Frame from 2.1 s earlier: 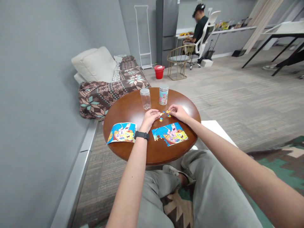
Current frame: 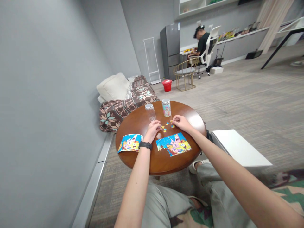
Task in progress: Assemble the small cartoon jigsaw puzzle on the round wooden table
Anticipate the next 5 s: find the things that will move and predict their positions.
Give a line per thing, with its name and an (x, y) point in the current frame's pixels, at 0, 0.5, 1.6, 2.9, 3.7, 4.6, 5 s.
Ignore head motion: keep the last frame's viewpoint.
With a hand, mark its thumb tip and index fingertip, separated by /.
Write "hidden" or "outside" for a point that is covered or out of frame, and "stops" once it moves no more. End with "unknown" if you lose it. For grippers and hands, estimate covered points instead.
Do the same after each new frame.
yellow-orange jigsaw piece: (171, 121) (171, 122) (163, 144) (162, 153) (160, 152) stops
pale multicolored jigsaw piece: (162, 127) (163, 126) (154, 136) stops
left hand: (161, 125)/(160, 122) (165, 128)/(162, 125) (158, 139)/(158, 138) (162, 158)/(165, 155) (161, 154)/(160, 153) stops
right hand: (172, 123)/(173, 122) (174, 122)/(172, 123) (166, 144)/(165, 144) (168, 145)/(163, 147) stops

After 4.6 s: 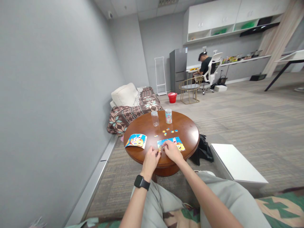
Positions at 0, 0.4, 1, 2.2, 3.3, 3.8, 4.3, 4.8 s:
left hand: (159, 152)/(161, 153) (159, 152)/(160, 152) (159, 152)/(160, 153) (157, 141)/(159, 138) (155, 139)/(156, 139) (156, 139)/(157, 138) (156, 139)/(157, 138) (157, 139)/(158, 136)
right hand: (166, 146)/(162, 147) (166, 145)/(162, 147) (167, 145)/(163, 147) (168, 146)/(164, 148) (168, 132)/(167, 132) (165, 134)/(166, 134) (171, 132)/(170, 132) (171, 132)/(169, 132)

